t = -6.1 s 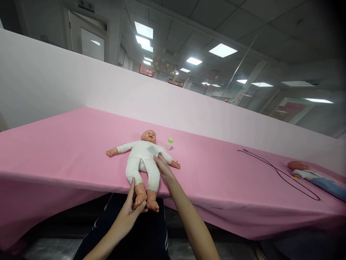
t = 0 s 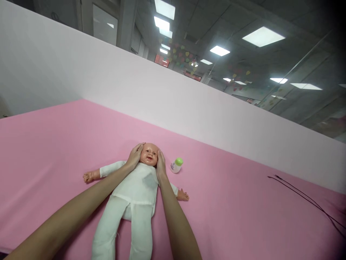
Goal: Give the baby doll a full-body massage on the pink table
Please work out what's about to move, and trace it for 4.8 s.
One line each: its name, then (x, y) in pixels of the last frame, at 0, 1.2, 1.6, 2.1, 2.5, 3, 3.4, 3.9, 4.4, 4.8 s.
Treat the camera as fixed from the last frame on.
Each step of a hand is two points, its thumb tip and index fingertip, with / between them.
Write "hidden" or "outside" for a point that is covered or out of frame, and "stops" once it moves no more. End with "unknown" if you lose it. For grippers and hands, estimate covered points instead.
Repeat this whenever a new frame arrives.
left hand: (144, 144)/(147, 144) (144, 159)/(143, 148) (143, 158)/(142, 147) (135, 166)/(135, 158) (101, 175)/(94, 177) (122, 160)/(121, 158) (127, 177)/(130, 175) (123, 171)/(125, 166) (108, 158)/(114, 160) (128, 186)/(135, 180)
right hand: (159, 150)/(156, 147) (153, 161)/(158, 154) (153, 160)/(158, 154) (156, 170)/(155, 168) (179, 199)/(183, 200) (174, 185)/(176, 180) (156, 191)/(155, 184) (162, 191)/(162, 181) (179, 181)/(179, 176) (156, 198)/(149, 192)

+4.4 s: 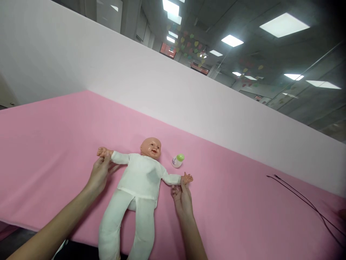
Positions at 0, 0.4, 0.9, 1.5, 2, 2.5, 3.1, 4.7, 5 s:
left hand: (113, 152)/(118, 154) (131, 179)/(138, 175) (111, 155)/(115, 157) (115, 160)/(117, 160) (133, 183)/(137, 174) (115, 160)/(116, 160) (109, 158)/(111, 162) (105, 157)/(102, 157) (110, 155)/(109, 152)
right hand: (180, 177)/(180, 172) (158, 192)/(150, 186) (178, 180)/(178, 174) (177, 181)/(175, 177) (156, 194)/(149, 188) (178, 183)/(178, 176) (181, 181)/(180, 178) (187, 185)/(190, 183) (188, 183)/(193, 179)

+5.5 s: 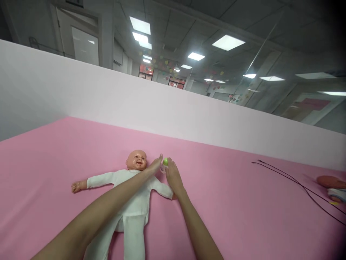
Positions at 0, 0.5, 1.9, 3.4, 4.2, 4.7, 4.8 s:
right hand: (167, 166)/(167, 158) (157, 175)/(158, 157) (154, 185)/(162, 180) (153, 209)/(148, 205) (151, 166)/(150, 165) (150, 200)/(149, 193) (151, 183)/(151, 177)

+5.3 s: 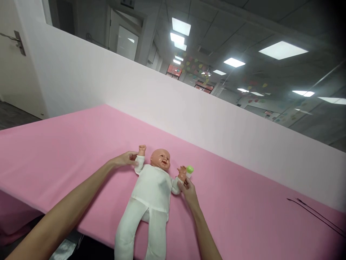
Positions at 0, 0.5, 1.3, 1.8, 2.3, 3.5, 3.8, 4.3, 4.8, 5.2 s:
left hand: (140, 165)/(142, 163) (143, 163)/(143, 165) (135, 176)/(138, 176) (146, 159)/(142, 164) (138, 174)/(143, 173) (137, 150)/(132, 140) (128, 152)/(130, 150) (187, 167)/(188, 168) unknown
right hand: (178, 179)/(176, 172) (174, 185)/(175, 177) (173, 197)/(172, 196) (172, 174)/(172, 178) (173, 191)/(172, 189) (193, 187)/(190, 184) (194, 192)/(196, 194) (193, 176)/(197, 169) (186, 174)/(187, 165) (177, 178)/(181, 161)

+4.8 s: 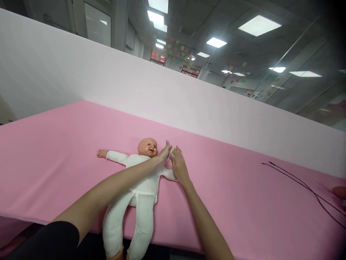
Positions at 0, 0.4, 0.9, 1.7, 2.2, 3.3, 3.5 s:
right hand: (170, 155)/(172, 148) (157, 159)/(162, 144) (128, 186)/(145, 158) (135, 182)/(146, 161) (140, 185)/(142, 167) (146, 170)/(153, 160) (149, 181)/(156, 169)

